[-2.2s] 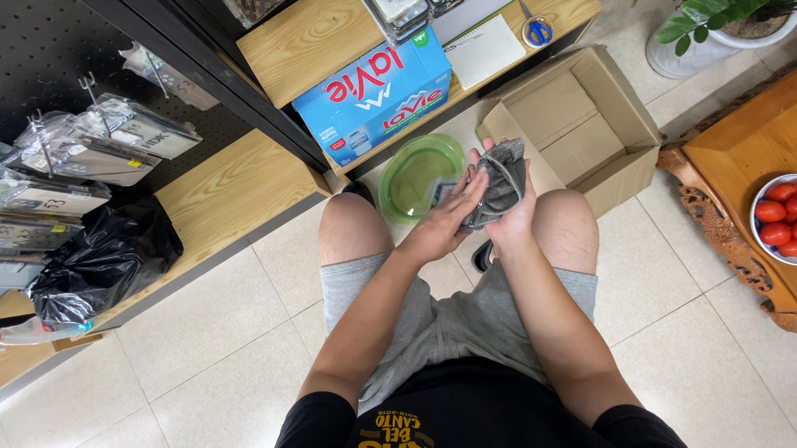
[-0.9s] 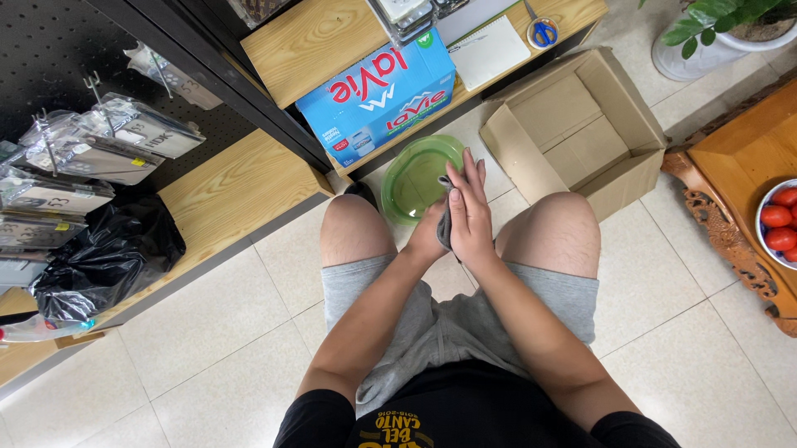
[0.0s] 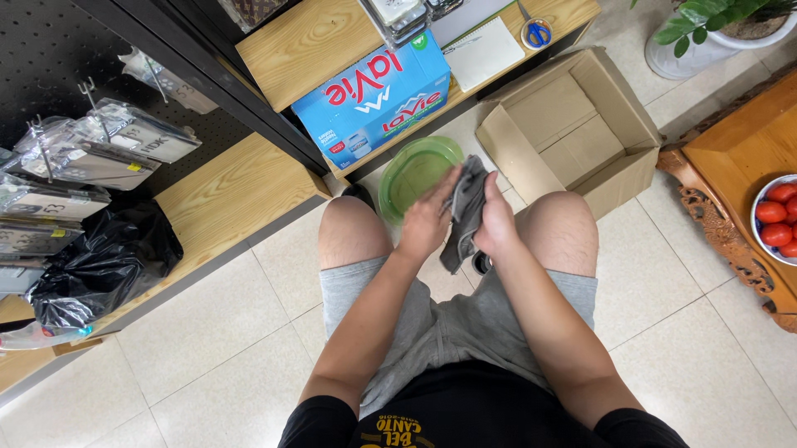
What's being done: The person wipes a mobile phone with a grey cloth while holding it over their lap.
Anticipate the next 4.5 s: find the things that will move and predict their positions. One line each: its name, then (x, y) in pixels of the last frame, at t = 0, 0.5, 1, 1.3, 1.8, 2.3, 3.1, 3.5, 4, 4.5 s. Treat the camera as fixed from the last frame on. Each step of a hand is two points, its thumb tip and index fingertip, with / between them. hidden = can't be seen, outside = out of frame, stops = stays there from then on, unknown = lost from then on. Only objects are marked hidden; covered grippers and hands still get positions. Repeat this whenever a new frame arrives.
grey cloth: (466, 209) (461, 211) (418, 237) (419, 238) (479, 190) (501, 185) (475, 194) (494, 183) (478, 194) (467, 198)
black phone case in clear plastic wrapper: (453, 203) (449, 203) (427, 185) (440, 186) (462, 237) (445, 212) (459, 233) (470, 217) (452, 239) (444, 193)
left hand: (461, 206)/(461, 169) (421, 174)/(445, 171) (426, 197)/(418, 171) (431, 211)/(436, 177) (473, 209)/(482, 183) (448, 192)/(452, 165) (465, 208)/(477, 181) (469, 242)/(482, 187) (466, 226)/(472, 204) (456, 210)/(451, 173)
right hand: (493, 171)/(469, 172) (472, 180)/(451, 164) (422, 229)/(405, 202) (424, 226)/(409, 199) (496, 165)/(490, 135) (531, 159)/(512, 140) (492, 174)/(487, 143) (516, 162)/(508, 136) (506, 166)/(477, 148) (487, 179)/(473, 159)

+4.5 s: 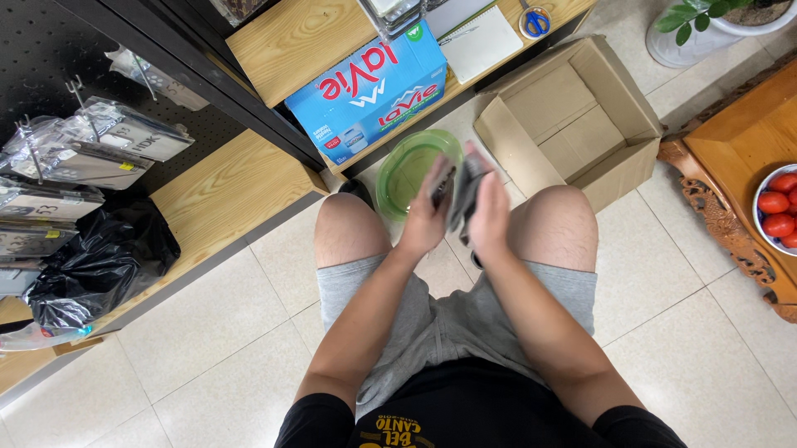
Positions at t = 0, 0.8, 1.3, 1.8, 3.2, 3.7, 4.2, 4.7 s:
grey cloth: (466, 192) (492, 198) (446, 213) (471, 213) (495, 179) (478, 205) (418, 227) (428, 247)
black phone case in clear plastic wrapper: (442, 187) (470, 212) (444, 207) (469, 228) (481, 228) (469, 202) (437, 180) (462, 180)
left hand: (455, 204)/(449, 166) (469, 222)/(485, 183) (462, 202)/(451, 156) (469, 239)/(483, 194) (465, 233)/(493, 201) (470, 223)/(471, 170) (427, 180)/(422, 173) (446, 188)/(439, 173)
right hand: (486, 173)/(471, 151) (514, 145)/(489, 141) (461, 183)/(453, 154) (486, 163)/(478, 139) (517, 148)/(503, 127) (489, 166)/(478, 151) (426, 218)/(408, 192) (423, 221)/(406, 196)

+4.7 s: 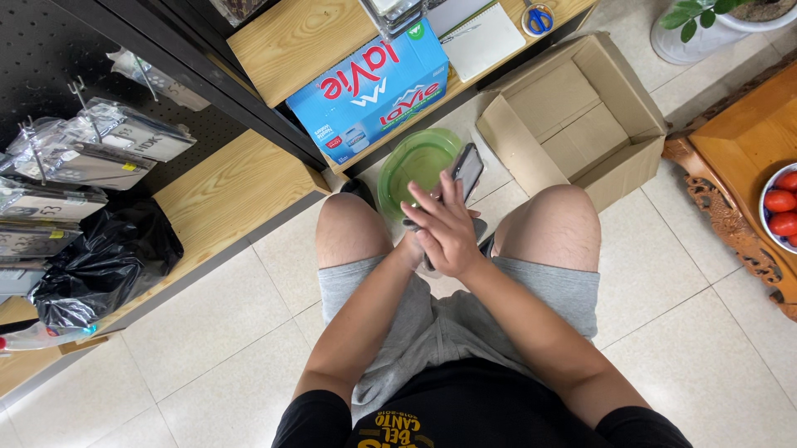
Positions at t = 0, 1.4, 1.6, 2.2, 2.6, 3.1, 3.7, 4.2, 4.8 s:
grey cloth: (430, 249) (414, 256) (433, 216) (491, 182) (432, 195) (491, 171) (473, 198) (480, 221) (477, 170)
black phone case in clear plastic wrapper: (463, 180) (444, 181) (444, 232) (470, 231) (447, 253) (471, 217) (464, 203) (469, 186) (458, 226)
left hand: (448, 189)/(440, 174) (457, 196)/(434, 155) (445, 204)/(449, 180) (476, 219)/(477, 175) (444, 191)/(432, 164) (487, 225)/(474, 172) (443, 203)/(465, 177) (439, 198)/(435, 171) (451, 218)/(476, 179)
right hand: (424, 222)/(407, 197) (404, 240)/(386, 216) (435, 199)/(425, 171) (514, 158)/(505, 131) (449, 194)/(441, 161) (516, 154)/(504, 127) (494, 177)/(485, 145) (429, 219)/(414, 189) (491, 169)/(478, 138)

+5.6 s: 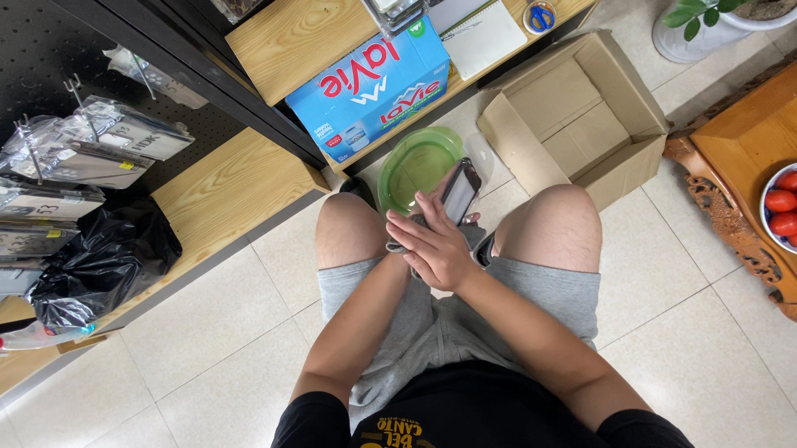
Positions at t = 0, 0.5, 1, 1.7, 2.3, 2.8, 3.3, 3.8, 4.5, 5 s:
grey cloth: (405, 249) (462, 192) (509, 178) (421, 243) (462, 193) (480, 175) (472, 208) (453, 251) (432, 219) (408, 246)
black phone case in clear plastic wrapper: (458, 197) (460, 246) (468, 232) (458, 183) (447, 249) (453, 255) (426, 203) (443, 183) (424, 208) (437, 184)
left hand: (457, 215)/(442, 177) (470, 208)/(482, 196) (474, 203)/(481, 178) (447, 187)/(430, 174) (458, 209)/(470, 174) (477, 236)/(475, 177) (417, 182)/(402, 134) (427, 178)/(408, 141) (434, 187)/(436, 165) (417, 173)/(424, 150)
right hand: (406, 253)/(386, 227) (467, 169)/(461, 136) (549, 149)/(533, 126) (425, 224)/(409, 194) (481, 177)/(475, 140) (484, 186)/(498, 135) (492, 166)/(471, 156) (489, 182)/(472, 175) (442, 200)/(429, 172) (413, 239)/(395, 207)

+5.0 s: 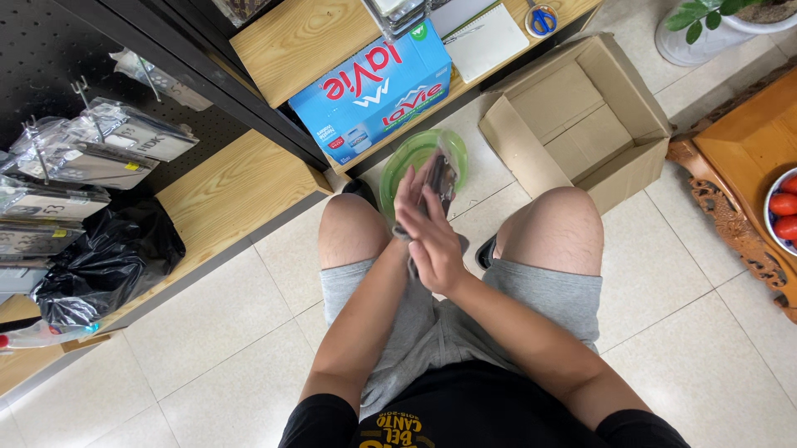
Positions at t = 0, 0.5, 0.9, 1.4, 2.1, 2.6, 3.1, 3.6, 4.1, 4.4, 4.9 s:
grey cloth: (411, 249) (431, 219) (476, 169) (507, 181) (462, 206) (436, 202) (428, 199) (470, 201) (493, 189) (447, 197) (489, 181)
black phone case in clear plastic wrapper: (441, 187) (438, 244) (454, 256) (450, 242) (449, 246) (448, 258) (449, 255) (459, 245) (453, 232) (444, 232) (467, 237)
left hand: (421, 176)/(427, 153) (424, 194)/(450, 174) (474, 219)/(476, 179) (448, 239)/(482, 185) (457, 223)/(462, 178) (424, 179)/(471, 176) (432, 193)/(431, 172) (498, 246)/(480, 187) (458, 197)/(467, 169) (444, 195)/(450, 162) (496, 253)/(486, 187)
right hand: (416, 242)/(399, 210) (438, 211)/(425, 181) (487, 176)/(482, 141) (541, 147)/(516, 135) (477, 191)/(464, 161) (440, 198)/(432, 169) (433, 211)/(426, 176) (481, 170)/(480, 142) (526, 156)/(504, 136) (466, 194)/(452, 165) (507, 166)/(493, 139)

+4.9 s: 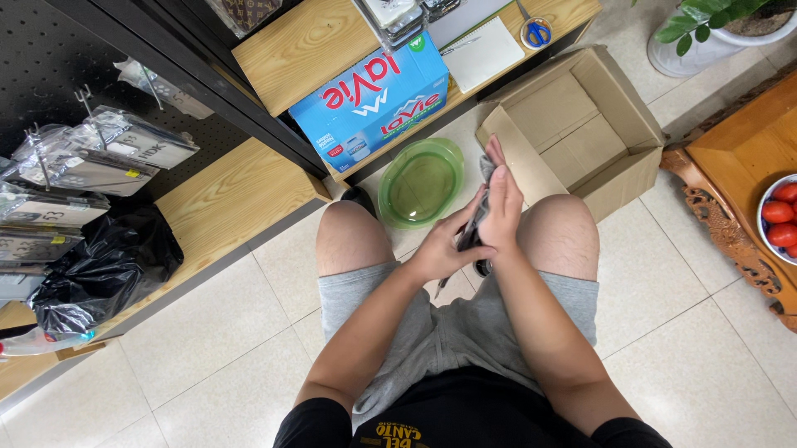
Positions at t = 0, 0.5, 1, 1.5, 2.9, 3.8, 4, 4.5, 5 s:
grey cloth: (486, 187) (469, 225) (457, 226) (427, 236) (429, 204) (502, 182) (462, 205) (424, 223) (443, 221)
black phone case in clear plastic wrapper: (464, 243) (423, 202) (438, 204) (411, 198) (454, 259) (449, 194) (449, 208) (455, 184) (464, 202)
left hand: (493, 258)/(483, 193) (413, 170)/(393, 160) (428, 178)/(429, 145) (392, 168)/(421, 159) (422, 188)/(464, 172) (417, 187)/(433, 157) (441, 197)/(443, 162) (432, 200)/(444, 179) (455, 224)/(462, 208)
right hand: (503, 172)/(489, 146) (478, 179)/(458, 173) (445, 192)/(447, 186) (434, 227)/(414, 203) (438, 203)/(435, 170) (533, 160)/(512, 143) (486, 179)/(474, 159) (429, 225)/(417, 195) (448, 209)/(436, 181)

